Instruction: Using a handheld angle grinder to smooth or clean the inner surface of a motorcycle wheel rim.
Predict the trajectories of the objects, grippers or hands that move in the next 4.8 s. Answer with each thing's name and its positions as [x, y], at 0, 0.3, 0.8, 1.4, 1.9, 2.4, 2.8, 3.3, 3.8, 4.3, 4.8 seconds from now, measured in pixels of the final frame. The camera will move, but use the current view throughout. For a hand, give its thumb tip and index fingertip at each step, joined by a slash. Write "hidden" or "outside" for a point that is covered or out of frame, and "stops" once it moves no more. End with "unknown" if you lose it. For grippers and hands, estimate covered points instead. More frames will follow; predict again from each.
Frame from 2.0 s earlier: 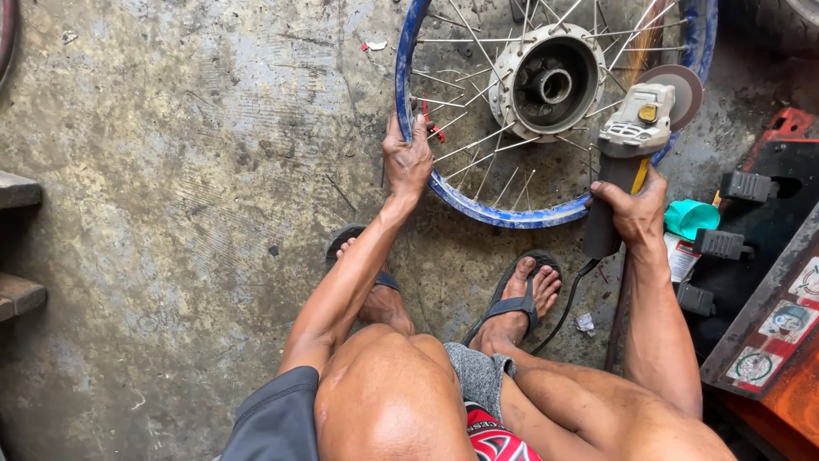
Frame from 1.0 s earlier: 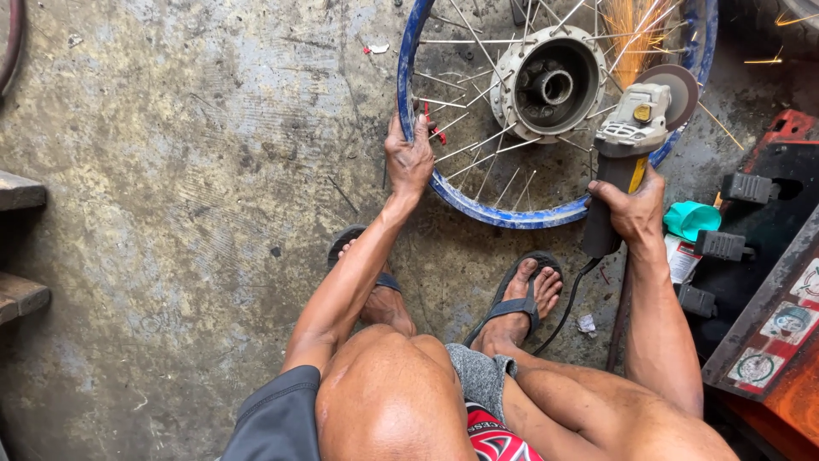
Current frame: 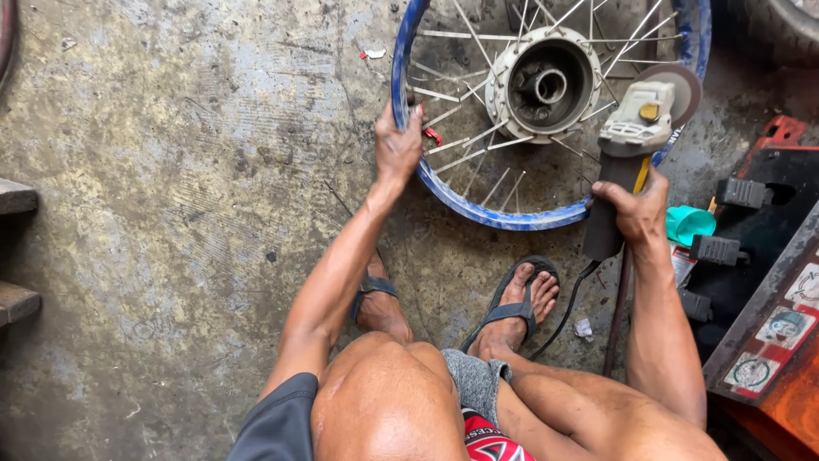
angle grinder: [631, 147] [650, 123] [636, 137] [633, 138] [629, 136] [664, 149] [667, 156] [633, 158] [637, 138] [635, 132] [632, 131]
left hand: [420, 111]/[419, 98] [421, 50]/[413, 17] [421, 47]/[406, 8] [422, 41]/[417, 7] [422, 44]/[409, 5] [427, 125]/[378, 85] [401, 77]/[379, 26] [396, 117]/[378, 78] [409, 89]/[379, 57] [411, 84]/[389, 57] [410, 82]/[391, 54]
right hand: [581, 186]/[603, 175] [615, 159]/[634, 140] [602, 170]/[618, 148] [601, 169]/[616, 154] [599, 167]/[612, 150] [621, 184]/[624, 174] [624, 190]/[637, 172] [603, 193]/[603, 190] [608, 173]/[614, 163] [607, 169]/[615, 160] [603, 167]/[615, 155]

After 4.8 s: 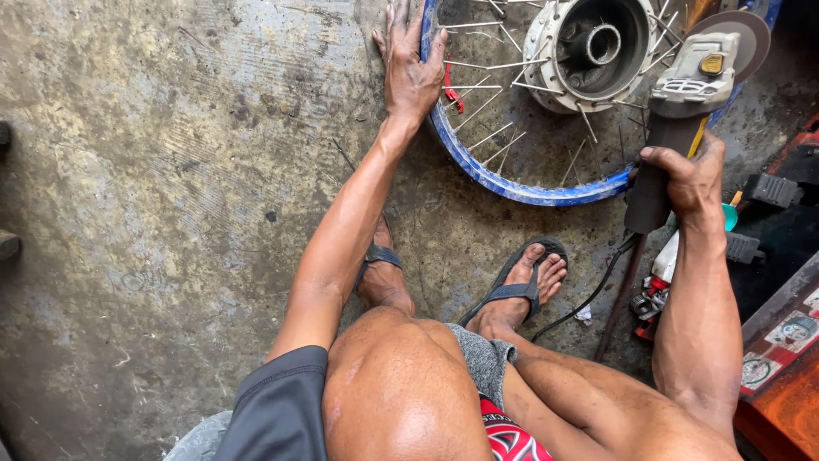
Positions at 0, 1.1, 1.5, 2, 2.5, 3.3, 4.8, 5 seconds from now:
angle grinder: [685, 113] [726, 158] [683, 132] [672, 122] [676, 120] [674, 114] [703, 143] [680, 128]
blue-rimmed spoked motorcycle wheel: [598, 46] [577, 45] [583, 52] [595, 51] [598, 49] [596, 47] hidden [582, 44]
left hand: [440, 33]/outside outside outside [446, 3]/outside stops
right hand: [645, 150]/[658, 138] [669, 189]/[688, 171] [640, 161]/[662, 140] [634, 153]/[651, 134] [636, 150]/[652, 131] [635, 146]/[651, 129] [654, 175]/[679, 151] [638, 159]/[659, 141]

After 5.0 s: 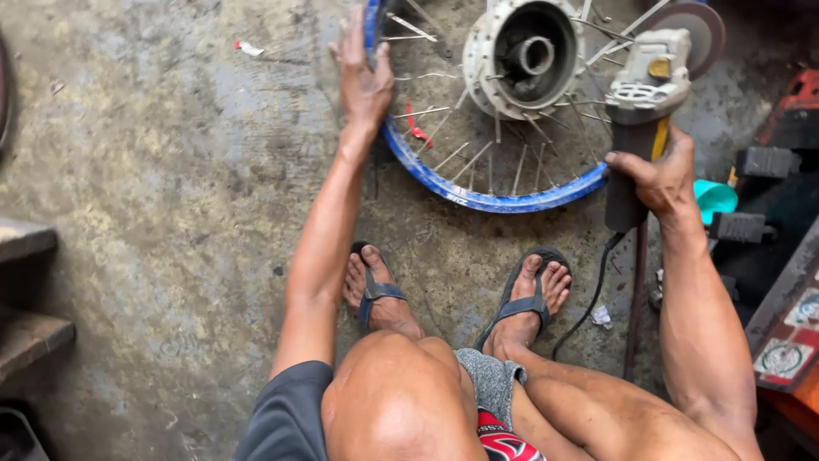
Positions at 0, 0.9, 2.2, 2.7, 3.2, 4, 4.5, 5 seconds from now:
angle grinder: [644, 115] [633, 109] [623, 106] [679, 146] [707, 162] [693, 105] [658, 69] [635, 70]
left hand: [386, 46]/[355, 7] [385, 45]/[365, 14] [384, 49]/[362, 16] [375, 72]/[348, 39] [501, 1]/outside [533, 135]/[569, 125] stops
right hand: [609, 153]/[628, 131] [604, 148]/[614, 127] [597, 142]/[609, 119] [632, 185]/[631, 175] [651, 199]/[658, 177] [645, 151]/[678, 110] [629, 117]/[646, 81] [609, 116]/[627, 81]

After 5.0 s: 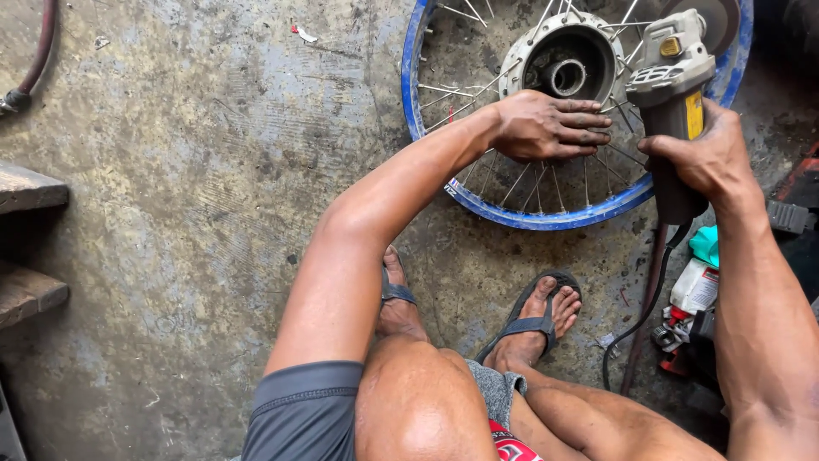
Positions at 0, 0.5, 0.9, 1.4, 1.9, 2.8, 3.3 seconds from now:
left hand: [559, 150]/[599, 151] [567, 157]/[600, 153] [569, 158]/[601, 153] stops
right hand: [642, 140]/[662, 110] [640, 142]/[663, 111] [642, 137]/[661, 102] [644, 133]/[661, 101] [640, 130]/[661, 92] [647, 133]/[665, 99] [644, 136]/[661, 100]

